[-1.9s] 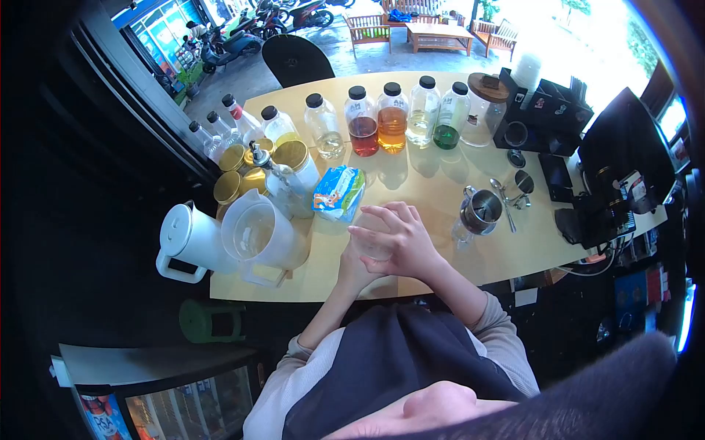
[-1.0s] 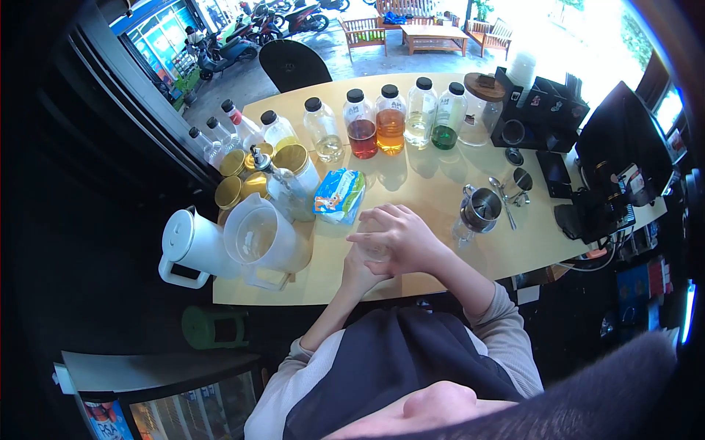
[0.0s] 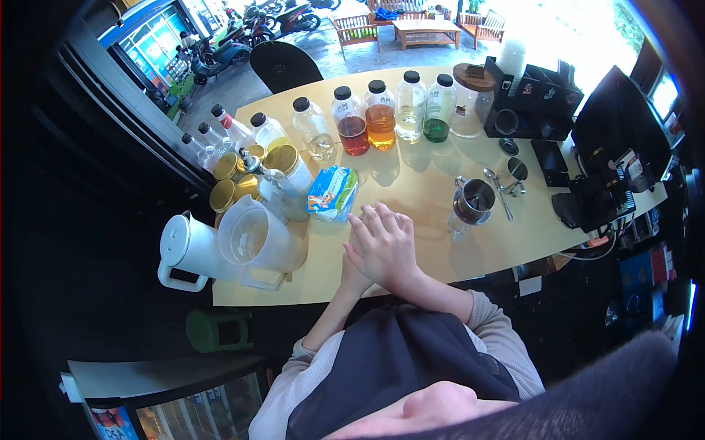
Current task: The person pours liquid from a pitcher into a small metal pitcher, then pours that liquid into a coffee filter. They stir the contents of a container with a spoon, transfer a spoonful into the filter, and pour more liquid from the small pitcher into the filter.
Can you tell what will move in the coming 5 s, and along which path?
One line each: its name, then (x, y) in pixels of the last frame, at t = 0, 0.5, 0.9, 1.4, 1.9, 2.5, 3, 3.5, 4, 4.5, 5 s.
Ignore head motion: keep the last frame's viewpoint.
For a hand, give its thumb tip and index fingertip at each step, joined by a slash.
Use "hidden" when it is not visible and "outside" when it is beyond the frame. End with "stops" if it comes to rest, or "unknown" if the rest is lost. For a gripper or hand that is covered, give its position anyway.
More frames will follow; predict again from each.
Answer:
tall clear plastic container with lid: (371, 242) (368, 238) (371, 242) (373, 236) (374, 241) (375, 217) (378, 182) stops
left hand: (392, 257)/(370, 221) (395, 253)/(371, 215) (395, 248)/(374, 213) (394, 265)/(373, 230) (397, 263)/(374, 224) (389, 229)/(375, 206) (394, 194)/(375, 175) (396, 216)/(369, 195) (441, 271)/(438, 254) (508, 239)/(503, 212) (504, 233)/(491, 209)
right hand: (351, 243)/(354, 213) (362, 243)/(363, 208) (360, 265)/(345, 253) (383, 253)/(393, 206) (372, 262)/(352, 223) (360, 228)/(364, 201) (364, 195)/(375, 175) (388, 221)/(390, 190) (455, 276)/(452, 262) (517, 221)/(526, 208) (515, 188)/(511, 199)

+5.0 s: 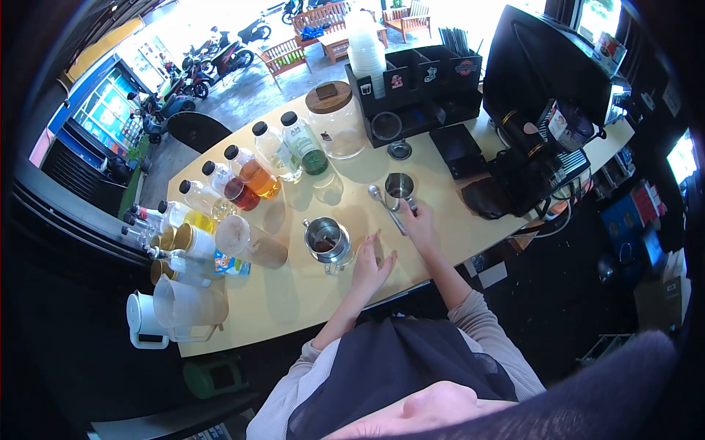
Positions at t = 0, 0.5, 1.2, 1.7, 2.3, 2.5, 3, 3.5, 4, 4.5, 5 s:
small metal pitcher: (399, 189) (411, 242) (324, 316) (262, 317) (253, 303) (256, 301) (255, 302) (253, 302) stops
large translucent plastic pitcher: (189, 307) (189, 307) (189, 307) (189, 307) (189, 307) (189, 307) (189, 301) (191, 305) (192, 314) (193, 324) (202, 322)
left hand: (392, 254)/(373, 232) (408, 270)/(381, 237) (337, 330)/(317, 296) (275, 329)/(254, 303) (258, 316)/(239, 298) (243, 339)/(222, 323) (191, 329)/(180, 323) (173, 321)/(173, 317) (170, 327)/(169, 321) (172, 332)/(170, 325) (176, 326)/(172, 320)
right hand: (400, 199)/(401, 212) (428, 236)/(430, 253) (335, 308)/(349, 314) (267, 307)/(277, 317) (259, 298)/(268, 309) (268, 299)/(273, 302) (264, 308)/(271, 310) (260, 316)/(270, 324) (249, 336)/(249, 324) (212, 357)/(209, 316) (208, 351)/(214, 318)

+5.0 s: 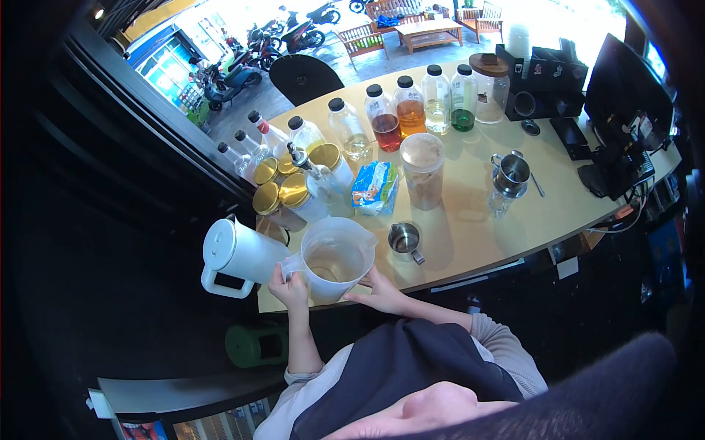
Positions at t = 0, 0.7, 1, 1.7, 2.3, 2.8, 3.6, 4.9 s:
large translucent plastic pitcher: (335, 258) (353, 251) stops
left hand: (292, 262)/(288, 254) (307, 245)/(306, 250) (310, 245)/(309, 250) (313, 243)/(312, 249) stops
right hand: (345, 293)/(354, 255) (354, 287)/(360, 247) (355, 285)/(361, 250) (357, 282)/(355, 260) (357, 282)/(352, 261) (356, 281)/(352, 259) (355, 281)/(350, 262) (354, 287)/(347, 270)

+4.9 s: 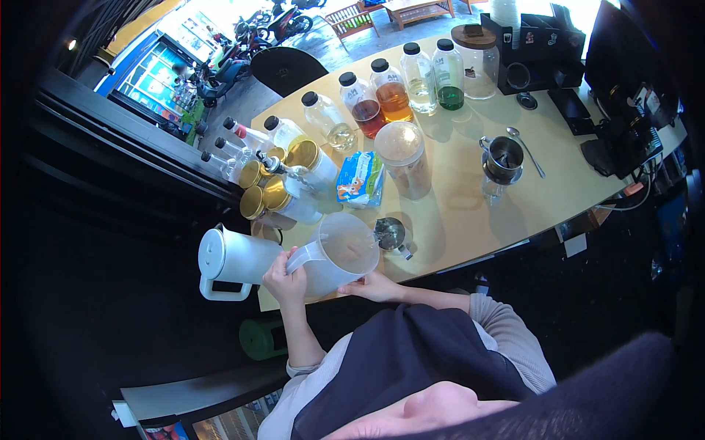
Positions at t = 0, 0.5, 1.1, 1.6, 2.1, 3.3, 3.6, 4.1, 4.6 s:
small metal pitcher: (390, 234) (390, 234) (390, 234) (390, 234) (390, 234) (390, 236) (394, 236) (432, 232) (482, 228)
large translucent plastic pitcher: (337, 253) (337, 252) (336, 251) (332, 246) (310, 239) (302, 245) stops
left hand: (295, 245)/(292, 255) (296, 245)/(293, 255) (294, 244)/(291, 253) (284, 245)/(285, 248) (277, 245)/(277, 243) (355, 240)/(368, 223) (369, 228)/(386, 218) (400, 228)/(414, 216) (450, 224)/(463, 214)
right hand: (340, 288)/(334, 270) (339, 287)/(334, 269) (339, 285)/(334, 263) (332, 282)/(346, 241) (324, 272)/(337, 224) (403, 250)/(410, 246) (404, 249)/(406, 259) (449, 244)/(446, 251) (501, 234)/(502, 245)

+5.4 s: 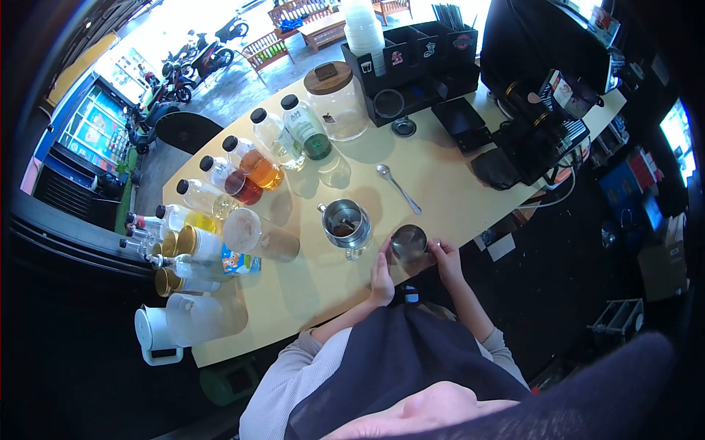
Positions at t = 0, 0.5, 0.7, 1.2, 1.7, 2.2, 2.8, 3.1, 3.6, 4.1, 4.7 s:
small metal pitcher: (409, 244) (413, 225) (412, 221) (404, 202) (388, 191) (378, 190) (373, 189) (370, 187) (367, 185) stops
left hand: (380, 250)/(389, 234) (382, 244)/(391, 231) (380, 262)/(390, 257) (285, 249)/(304, 232) (298, 203)/(323, 193) (306, 196)/(330, 202) (312, 194)/(331, 207) stops
right hand: (429, 238)/(429, 249) (430, 215)/(431, 225) (430, 211)/(429, 219) (422, 185)/(422, 194) (406, 171)/(419, 185) (391, 167)/(410, 179) (385, 166)/(405, 177) (383, 166)/(405, 176) (379, 162)/(400, 174) (377, 164)/(395, 176) (377, 165)/(392, 175)

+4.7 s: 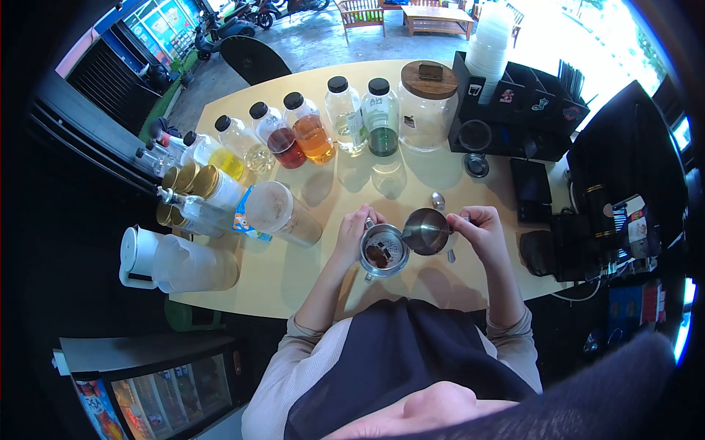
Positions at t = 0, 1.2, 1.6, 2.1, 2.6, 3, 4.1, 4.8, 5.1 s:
small metal pitcher: (426, 231) (424, 229) (423, 226) (417, 219) (414, 223) (418, 230) (417, 238) (412, 224) (416, 221)
right hand: (448, 213)/(457, 232) (446, 213)/(449, 227) (444, 210)/(447, 222) (437, 200)/(447, 216) (433, 202)/(452, 221) (439, 210)/(452, 226) (436, 216)/(455, 232) (430, 202)/(445, 220) (434, 200)/(451, 219)

